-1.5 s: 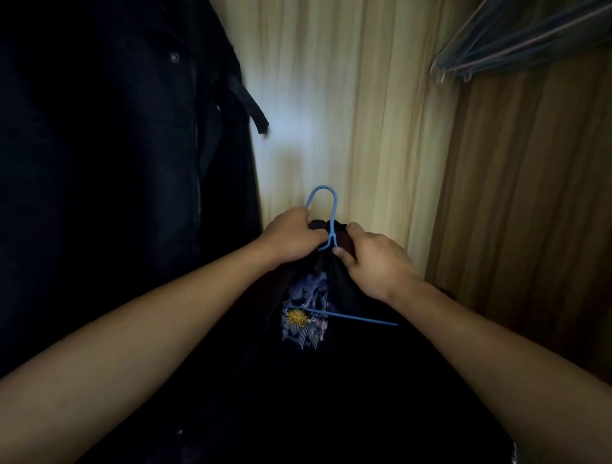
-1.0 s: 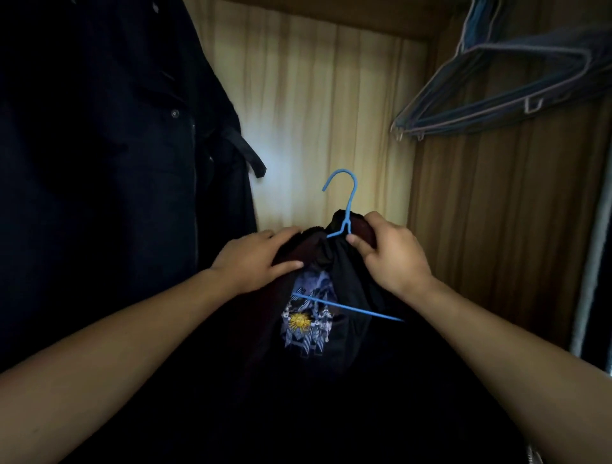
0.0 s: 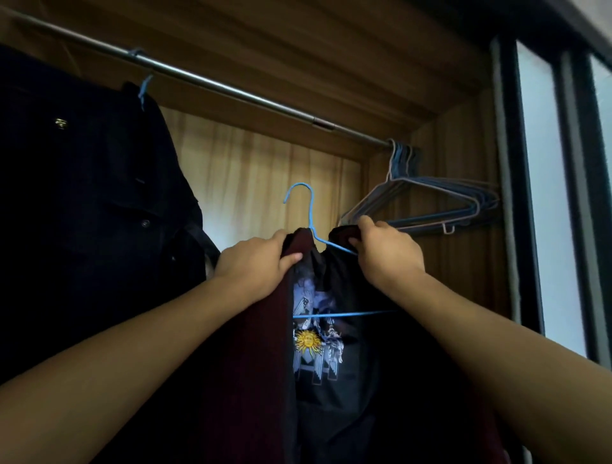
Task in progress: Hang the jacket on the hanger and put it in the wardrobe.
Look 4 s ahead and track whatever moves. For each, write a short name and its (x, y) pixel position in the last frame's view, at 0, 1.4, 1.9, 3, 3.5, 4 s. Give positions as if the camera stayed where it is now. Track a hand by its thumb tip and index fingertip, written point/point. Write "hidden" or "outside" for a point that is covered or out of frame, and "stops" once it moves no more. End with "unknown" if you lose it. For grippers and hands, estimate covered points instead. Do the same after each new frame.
maroon zip jacket: (330, 373) (334, 300) (349, 258) (348, 297) (352, 300) (348, 292)
blue wire hanger: (316, 241) (318, 181) (345, 139) (344, 163) stops
left hand: (300, 250)/(282, 236) (296, 209)/(285, 188) (309, 168)/(307, 153) (305, 207)/(281, 187) (289, 215)/(272, 198) (308, 187)/(296, 176)
right hand: (352, 236)/(362, 230) (340, 198)/(367, 179) (365, 150)/(390, 132) (359, 204)/(384, 173) (383, 212)/(388, 199) (360, 210)/(357, 194)

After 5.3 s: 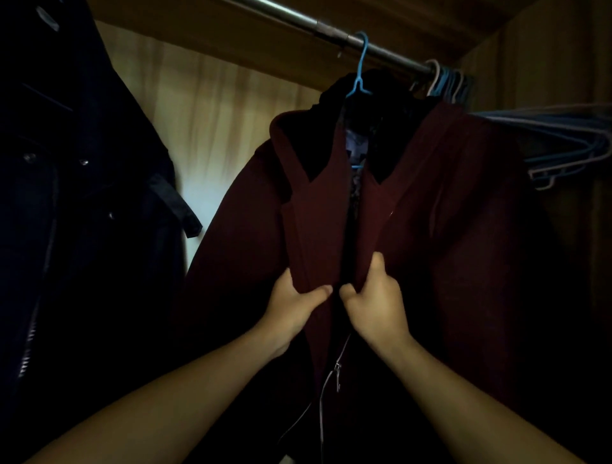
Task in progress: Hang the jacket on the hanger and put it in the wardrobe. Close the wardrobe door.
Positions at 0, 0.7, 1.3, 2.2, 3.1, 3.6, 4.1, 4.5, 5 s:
maroon zip jacket: (363, 277) (359, 277) (354, 292) (357, 370) (366, 390) (366, 390) hidden hidden hidden
left hand: (330, 289)/(322, 266) (321, 361)/(329, 347) (311, 406)/(307, 396) outside outside outside unknown
right hand: (347, 283)/(359, 268) (337, 361)/(341, 334) (337, 430)/(342, 413) outside unknown

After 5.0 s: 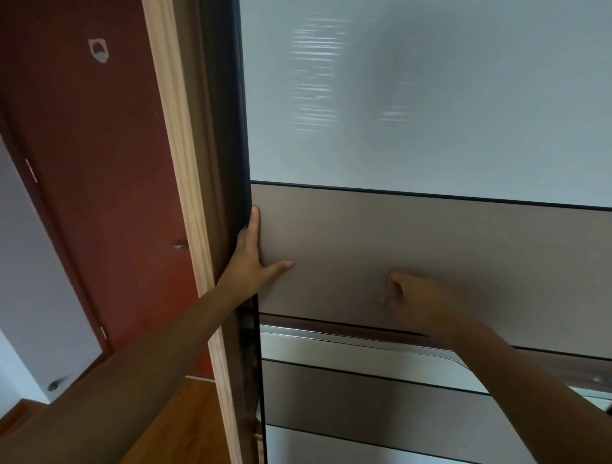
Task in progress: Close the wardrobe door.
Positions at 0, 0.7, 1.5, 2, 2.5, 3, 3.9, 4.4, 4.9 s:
striped sliding wardrobe door: (430, 249) (416, 253) (424, 283) stops
left hand: (295, 263)/(254, 205) (249, 258)/(257, 210) (148, 414)/(126, 397) outside outside outside outside outside outside
right hand: (385, 297)/(399, 296) (360, 296)/(372, 291) (275, 357)/(278, 340) outside outside/(187, 458) outside outside outside outside

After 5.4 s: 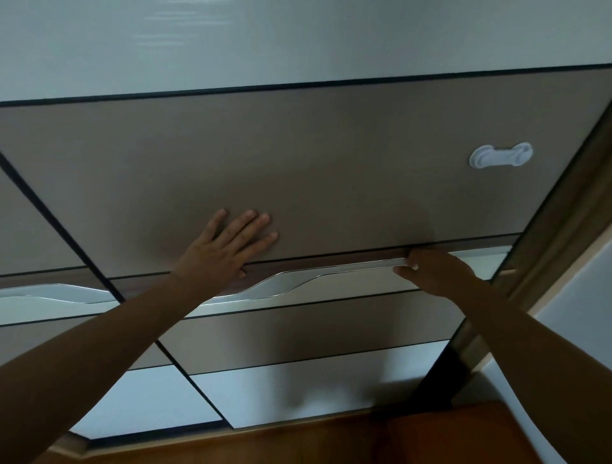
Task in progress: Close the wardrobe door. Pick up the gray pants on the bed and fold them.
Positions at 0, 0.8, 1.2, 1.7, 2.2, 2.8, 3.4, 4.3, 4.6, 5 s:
sliding wardrobe door with white latch: (287, 182) (113, 198) (28, 209) outside outside outside outside hidden hidden hidden
left hand: (238, 266)/(270, 228) (143, 300)/(120, 247) (115, 307)/(99, 255) (52, 318)/(37, 262) (17, 321)/(2, 265) outside outside unknown
right hand: (394, 266)/(412, 272) (323, 271)/(340, 279) (280, 278)/(293, 287) (224, 283)/(240, 296) (196, 290)/(213, 297) (103, 345)/(123, 331) outside unknown

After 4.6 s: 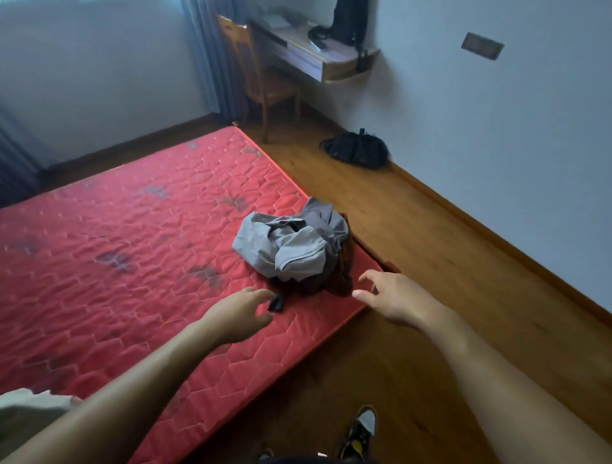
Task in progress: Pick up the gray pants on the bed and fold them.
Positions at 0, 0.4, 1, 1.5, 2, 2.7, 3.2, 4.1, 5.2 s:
light gray pants: (279, 247) (279, 247) (279, 247) (282, 244) (286, 239) (255, 154) (237, 131) (229, 154) (215, 181)
left hand: (272, 314)/(274, 295) (325, 281)/(319, 264) (301, 250)/(297, 237) (296, 264)/(291, 240) (292, 244)/(298, 246) (268, 12)/(288, 5) (182, 55)/(185, 70) (185, 25)/(234, 15) (7, 108)/outside
right hand: (353, 290)/(360, 278) (383, 248)/(383, 241) (340, 220)/(341, 217) (327, 234)/(326, 233) (327, 231)/(322, 223) (296, 178)/(281, 143) outside (299, 22)/(260, 0) outside

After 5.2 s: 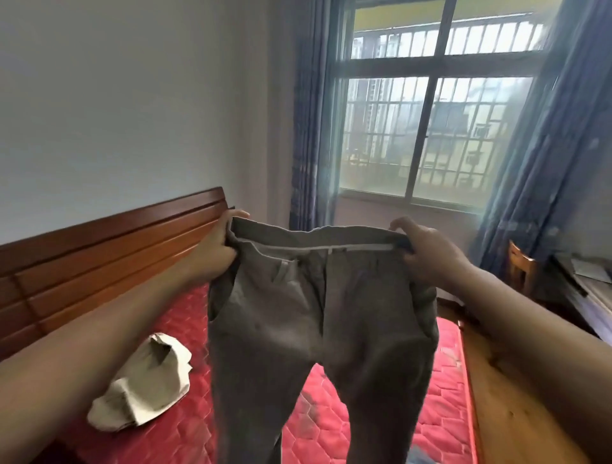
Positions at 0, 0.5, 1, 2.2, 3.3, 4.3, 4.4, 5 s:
light gray pants: (320, 340) (255, 319) (249, 303) (237, 271) (260, 301) (240, 305) (241, 304) (242, 319)
left hand: (234, 252)/(249, 218) (202, 225)/(215, 212) (190, 221)/(189, 218) (199, 189)/(196, 180) (217, 246)/(238, 250) (220, 223)/(245, 237) (230, 223)/(251, 230) (248, 242)/(269, 244)
right hand: (395, 249)/(388, 229) (357, 256)/(331, 237) (327, 241)/(322, 231) (345, 193)/(339, 182) (346, 211)/(341, 208) (313, 235)/(295, 236) (306, 237)/(296, 240) (283, 256)/(270, 255)

